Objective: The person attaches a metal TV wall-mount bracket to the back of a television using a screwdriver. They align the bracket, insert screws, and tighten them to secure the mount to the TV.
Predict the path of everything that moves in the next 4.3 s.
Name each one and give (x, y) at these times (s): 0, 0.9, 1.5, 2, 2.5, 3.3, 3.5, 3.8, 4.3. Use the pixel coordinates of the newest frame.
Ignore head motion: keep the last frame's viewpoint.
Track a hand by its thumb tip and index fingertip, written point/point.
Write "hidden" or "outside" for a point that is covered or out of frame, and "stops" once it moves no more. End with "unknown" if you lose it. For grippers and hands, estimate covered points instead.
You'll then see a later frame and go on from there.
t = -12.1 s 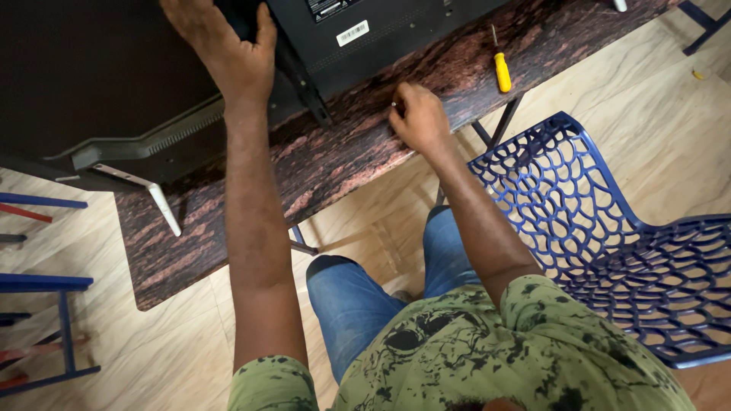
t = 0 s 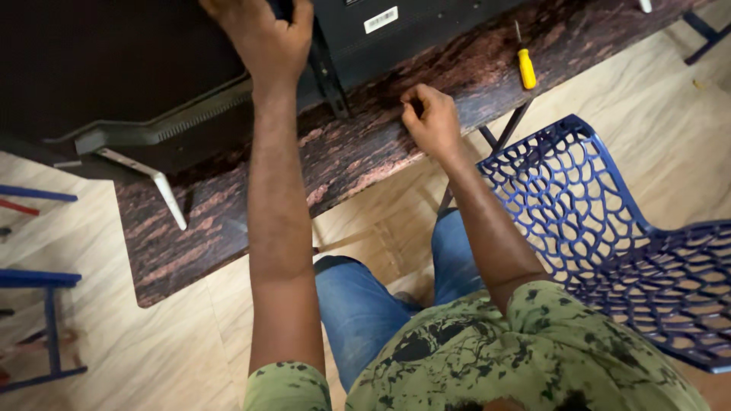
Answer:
black metal mounting bracket: hidden outside outside outside (305, 30) (328, 80) (332, 89) stops

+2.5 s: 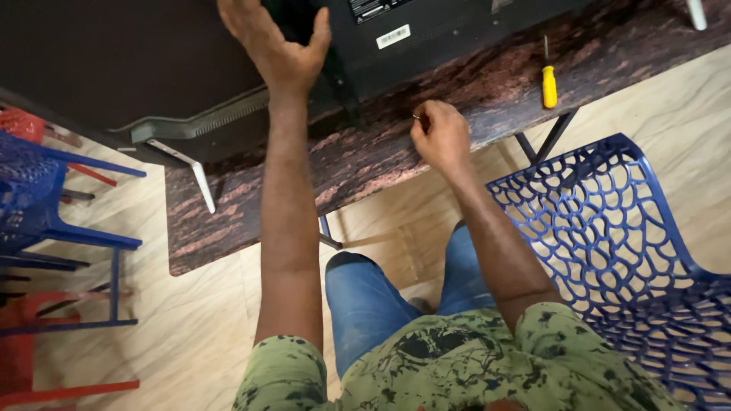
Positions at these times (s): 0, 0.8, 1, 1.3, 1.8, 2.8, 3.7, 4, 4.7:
black metal mounting bracket: (320, 46) (339, 92) (342, 101) stops
yellow screwdriver handle: (549, 87) (549, 87) (549, 87) (549, 87) (549, 87) (558, 83) (455, 155) (457, 159) (461, 163)
metal screwdriver shaft: (546, 51) (546, 51) (546, 51) hidden hidden (544, 59) (423, 135) (425, 137) (430, 140)
right hand: (417, 121)/(420, 112) (420, 114)/(422, 106) (419, 115)/(421, 108) (418, 115)/(419, 107) (416, 122)/(415, 112) (556, 88)/(567, 75) (451, 157)/(453, 146) (455, 155)/(457, 152) (454, 157)/(457, 159)

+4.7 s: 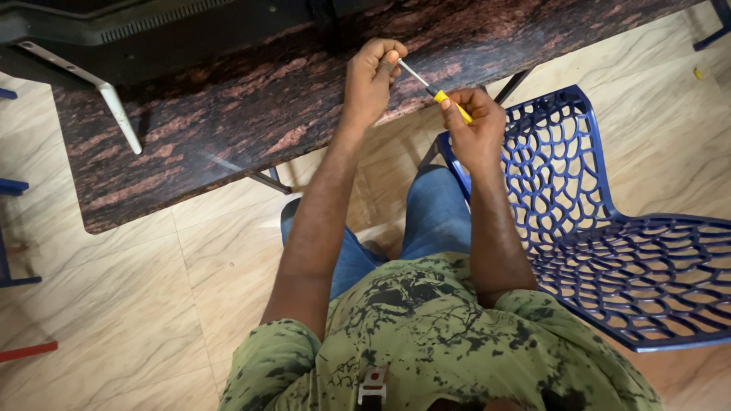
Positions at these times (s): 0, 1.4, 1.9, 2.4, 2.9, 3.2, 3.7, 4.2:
black metal mounting bracket: (324, 21) (324, 21) (324, 21) hidden hidden hidden hidden (410, 133)
yellow screwdriver handle: (452, 107) (432, 99) (411, 114) (400, 192) (434, 124) (439, 128) (417, 164) (417, 238)
metal screwdriver shaft: (417, 78) (413, 64) (399, 80) (396, 88) (398, 84) (408, 83) (397, 111) (365, 115)
left hand: (398, 51)/(403, 53) (395, 58)/(406, 53) (400, 62)/(403, 74) (381, 33)/(386, 51) (385, 47)/(392, 59) (396, 45)/(401, 56) (385, 120)/(392, 117) (357, 124)/(370, 127)
right hand: (445, 100)/(448, 102) (433, 94)/(425, 99) (403, 113)/(402, 115) (397, 176)/(405, 169) (421, 129)/(426, 119) (416, 125)/(420, 120) (392, 163)/(399, 158) (405, 208)/(394, 189)

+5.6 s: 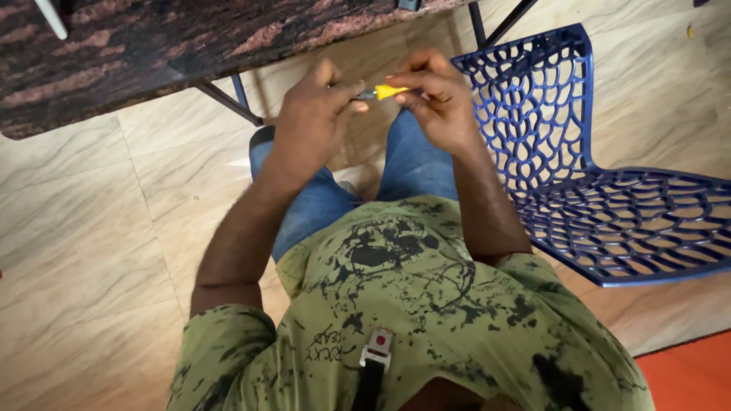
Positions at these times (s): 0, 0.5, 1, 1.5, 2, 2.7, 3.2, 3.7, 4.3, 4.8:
black metal mounting bracket: (409, 5) (409, 5) (409, 5) (409, 5) outside outside outside outside outside outside
small silver screw: hidden hidden hidden hidden (338, 57) (374, 30) hidden hidden hidden hidden
yellow screwdriver handle: (392, 91) (394, 91) (403, 92) (459, 49) (418, 9) (686, 84) outside outside outside outside
metal screwdriver shaft: (362, 96) (364, 95) (379, 94) (422, 26) (377, 6) (721, 121) hidden hidden outside outside
left hand: (365, 107)/(360, 84) (367, 103)/(357, 94) (381, 106)/(375, 91) (362, 38)/(355, 14) (348, 54)/(338, 47) (379, 38)/(373, 14) outside outside outside outside
right hand: (397, 96)/(396, 82) (393, 96)/(396, 82) (399, 95)/(401, 85) (452, 56)/(458, 34) (399, 5)/outside (663, 39)/(687, 51) unknown

